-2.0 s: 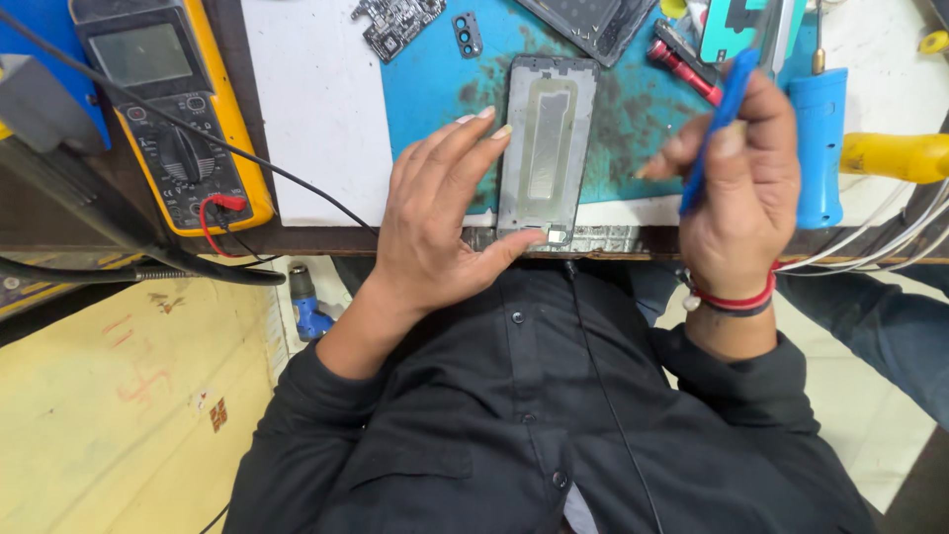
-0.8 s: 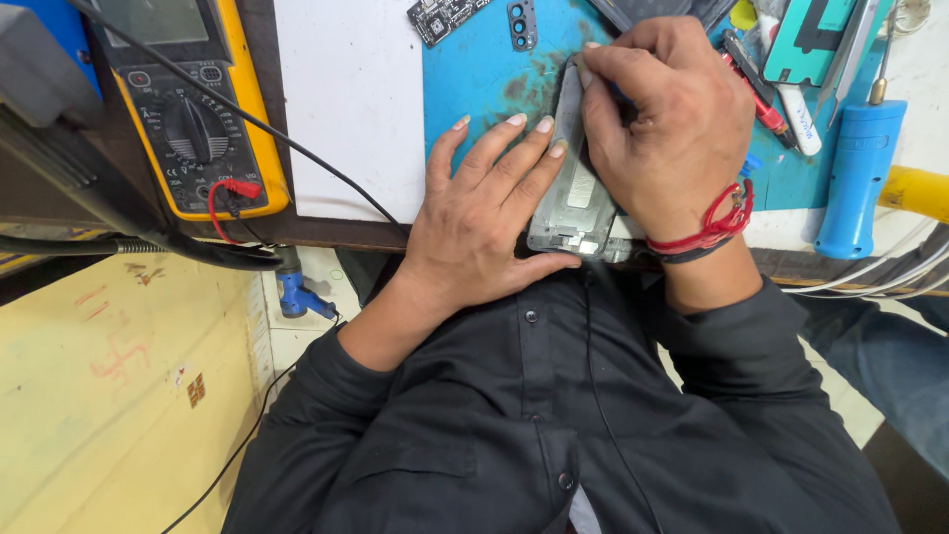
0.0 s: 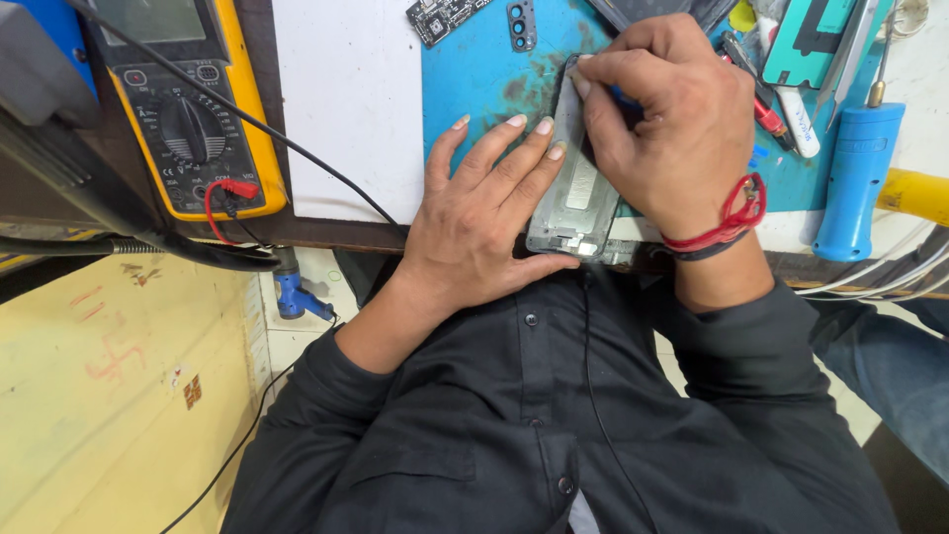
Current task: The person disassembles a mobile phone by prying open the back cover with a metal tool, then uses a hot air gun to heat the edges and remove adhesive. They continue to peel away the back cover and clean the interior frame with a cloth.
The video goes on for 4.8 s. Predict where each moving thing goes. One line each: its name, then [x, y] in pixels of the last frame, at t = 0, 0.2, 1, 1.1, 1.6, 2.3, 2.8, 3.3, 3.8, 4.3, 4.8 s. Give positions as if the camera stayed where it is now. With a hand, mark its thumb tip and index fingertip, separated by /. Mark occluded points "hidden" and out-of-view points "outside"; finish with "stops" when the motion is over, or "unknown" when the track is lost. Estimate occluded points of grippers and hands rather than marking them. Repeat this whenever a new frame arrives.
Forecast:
gray phone frame: [584, 166] [584, 166] [579, 171] [579, 173] [579, 170] [582, 171] [585, 162] [575, 207] [567, 158] [541, 139] [546, 131]
blue-handled metal pry tool: [632, 107] [627, 108] [622, 100] [621, 100] [623, 101] [623, 101] [662, 115] [787, 196] [628, 250] [678, 186] [639, 113]
left hand: [576, 264]/[556, 148] [575, 264]/[556, 149] [576, 263]/[556, 149] [575, 264]/[555, 150] [577, 264]/[554, 149] [573, 264]/[555, 151] [567, 269]/[565, 169] [528, 268]/[528, 193] [603, 305]/[546, 169] [502, 198]/[502, 138] [513, 180]/[509, 127]
right hand: [588, 79]/[586, 68] [587, 86]/[582, 71] [596, 76]/[593, 62] [595, 76]/[594, 63] [598, 79]/[596, 66] [591, 93]/[586, 83] [620, 86]/[627, 70] [622, 207]/[629, 187] [569, 230]/[590, 207] [640, 153]/[645, 114] [621, 107]/[612, 94]

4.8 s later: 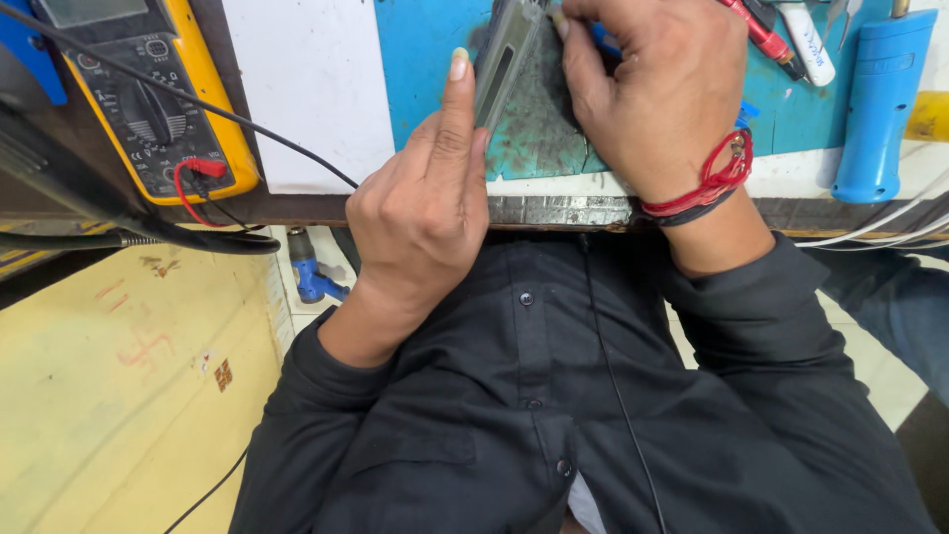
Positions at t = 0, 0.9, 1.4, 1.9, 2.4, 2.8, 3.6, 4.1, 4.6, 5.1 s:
gray phone frame: [501, 71] [497, 75] [497, 85] [501, 89] [493, 89] [490, 87] [493, 83] [489, 91] [493, 93] [493, 102]
blue-handled metal pry tool: [608, 42] [593, 59] [556, 137] [657, 214] [738, 107] [734, 108] [702, 144] [720, 132] [656, 225] [660, 214]
right hand: [588, 36]/[574, 21] [574, 53]/[561, 44] [530, 128]/[523, 117] [500, 200]/[499, 185] [590, 46]/[575, 39] [576, 60]/[564, 58] [544, 96]/[522, 78] [542, 111]/[520, 92] [518, 178]/[500, 161] [518, 189]/[504, 170]

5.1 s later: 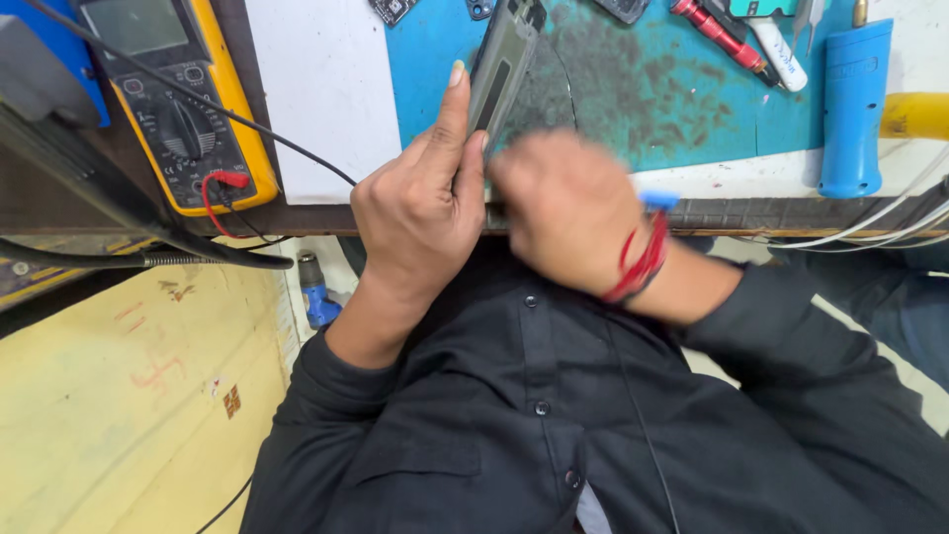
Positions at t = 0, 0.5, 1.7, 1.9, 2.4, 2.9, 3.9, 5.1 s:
gray phone frame: [494, 98] [497, 91] [489, 92] [494, 84] [488, 83] [488, 78] [489, 86] [489, 86]
blue-handled metal pry tool: [655, 200] [650, 208] [586, 107] [589, 55] [589, 36] [584, 35] [598, 60] [588, 37]
left hand: [479, 134]/[458, 69] [482, 134]/[459, 67] [477, 130]/[452, 56] [479, 132]/[452, 64] [478, 129]/[450, 54] [481, 128]/[450, 66] [476, 129]/[446, 53] [479, 128]/[452, 58]
right hand: [519, 184]/[505, 164] [510, 185]/[491, 160] [552, 107]/[541, 99] [572, 45]/[565, 36] [573, 31]/[559, 23] [565, 33]/[550, 25] [564, 43]/[563, 37] [566, 44]/[554, 36]

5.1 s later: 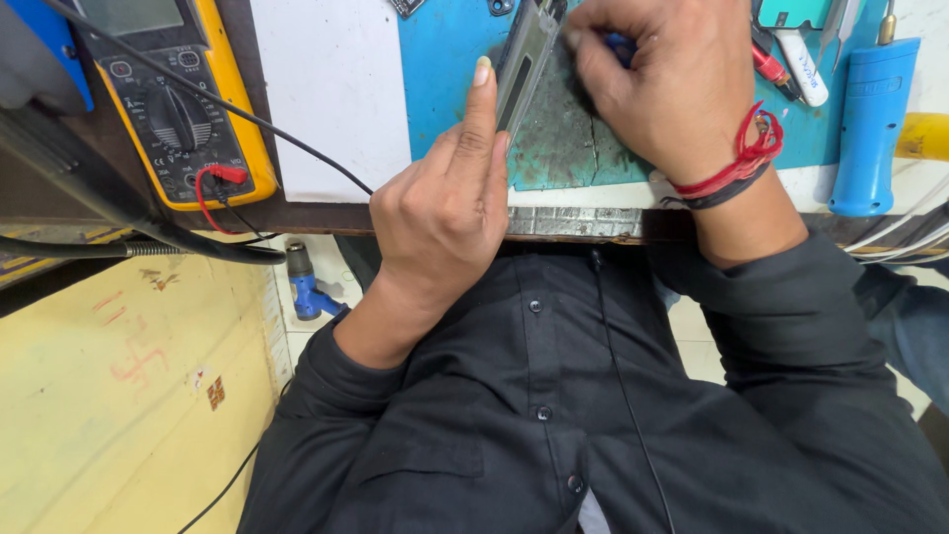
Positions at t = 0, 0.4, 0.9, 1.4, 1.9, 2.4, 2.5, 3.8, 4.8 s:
gray phone frame: [516, 92] [514, 91] [515, 94] [508, 94] [506, 92] [496, 93] [493, 87] [513, 130] [604, 137]
blue-handled metal pry tool: [620, 44] [597, 87] [662, 250] [746, 127] [724, 153] [730, 141] [745, 112] [674, 75] [638, 63]
left hand: [500, 133]/[482, 61] [498, 132]/[479, 61] [498, 133]/[478, 62] [490, 132]/[464, 65] [491, 131]/[466, 64] [480, 125]/[451, 52] [472, 124]/[443, 51] [478, 151]/[467, 91] [495, 204]/[449, 108]
right hand: [596, 50]/[584, 42] [570, 82]/[561, 68] [509, 220]/[506, 202] [600, 63]/[593, 57] [575, 109]/[563, 104] [585, 105]/[572, 104] [603, 68]/[590, 64] [662, 93]/[680, 64] [665, 94]/[637, 35]

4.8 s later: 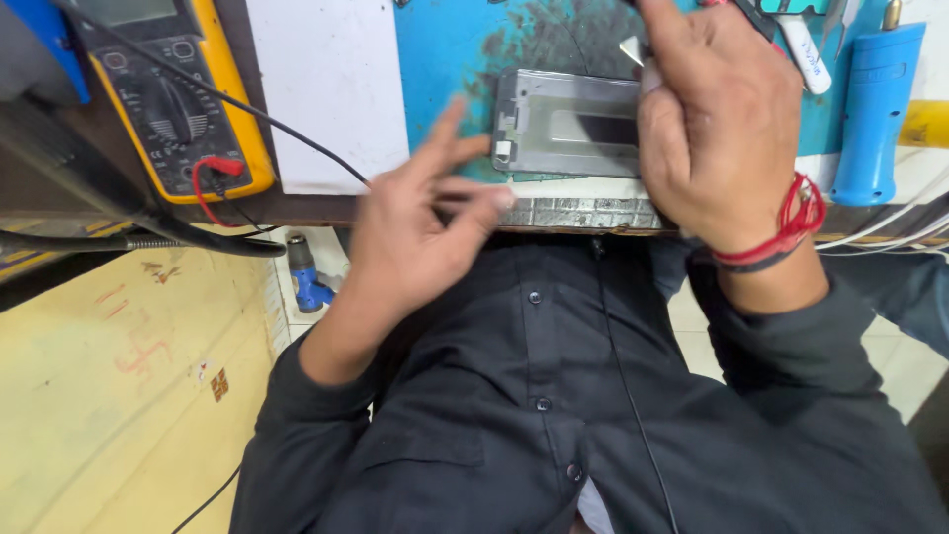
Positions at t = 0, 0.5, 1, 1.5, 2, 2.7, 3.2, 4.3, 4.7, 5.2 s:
gray phone frame: [601, 128] [519, 122] [500, 123] [572, 89] [504, 125] [497, 118] [510, 98] [544, 83] [592, 135] [582, 132]
blue-handled metal pry tool: [635, 53] [693, 133] [680, 121] [671, 136] [683, 139] [683, 137] [677, 139] [701, 94] [791, 179] [673, 163]
left hand: [493, 195]/[446, 98] [528, 186]/outside [525, 177]/outside [510, 169]/[404, 19] [528, 179]/[409, 17] [519, 179]/[412, 18] [506, 174]/[440, 26] [512, 174]/[518, 80] [519, 167]/[501, 65] [583, 257]/[546, 118]
right hand: [661, 85]/[633, 26] [538, 86]/[525, 78] [538, 98]/[505, 78] [510, 172]/[480, 147] [536, 94]/[525, 87] [518, 131]/[502, 121] [505, 155]/[498, 146] [539, 158]/[522, 151] [575, 186]/[610, 88] [604, 139]/[647, 103]

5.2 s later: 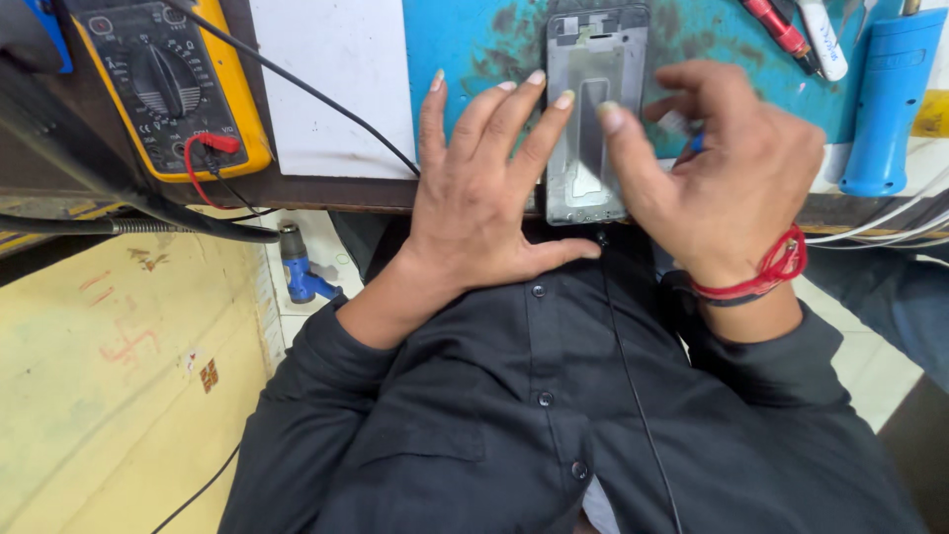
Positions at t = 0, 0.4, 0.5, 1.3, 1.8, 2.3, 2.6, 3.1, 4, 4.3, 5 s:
gray phone frame: [596, 113] [583, 130] [581, 134] [576, 145] [569, 160] [568, 171] [575, 151] [569, 168] [582, 124] stops
blue-handled metal pry tool: [692, 145] [633, 40] [623, 42] [606, 52] [603, 50] [604, 51] [603, 46] [602, 46] [621, 34] [618, 29] [615, 53]
left hand: [592, 245]/[559, 97] [594, 233]/[571, 96] [590, 231]/[569, 99] [584, 221]/[559, 109] [584, 220]/[558, 110] [589, 217]/[559, 111] [586, 222]/[559, 113] [585, 219]/[562, 110] [575, 230]/[565, 97] [571, 234]/[562, 102] [562, 229]/[555, 102]
right hand: [621, 119]/[667, 81] [619, 40]/[607, 15] [609, 39]/[598, 20] [591, 40]/[577, 22] [593, 44]/[581, 28] [600, 52]/[589, 33] [588, 41]/[573, 27] [597, 47]/[587, 31] [604, 41]/[586, 30] [600, 30]/[585, 17] [601, 58]/[580, 44]

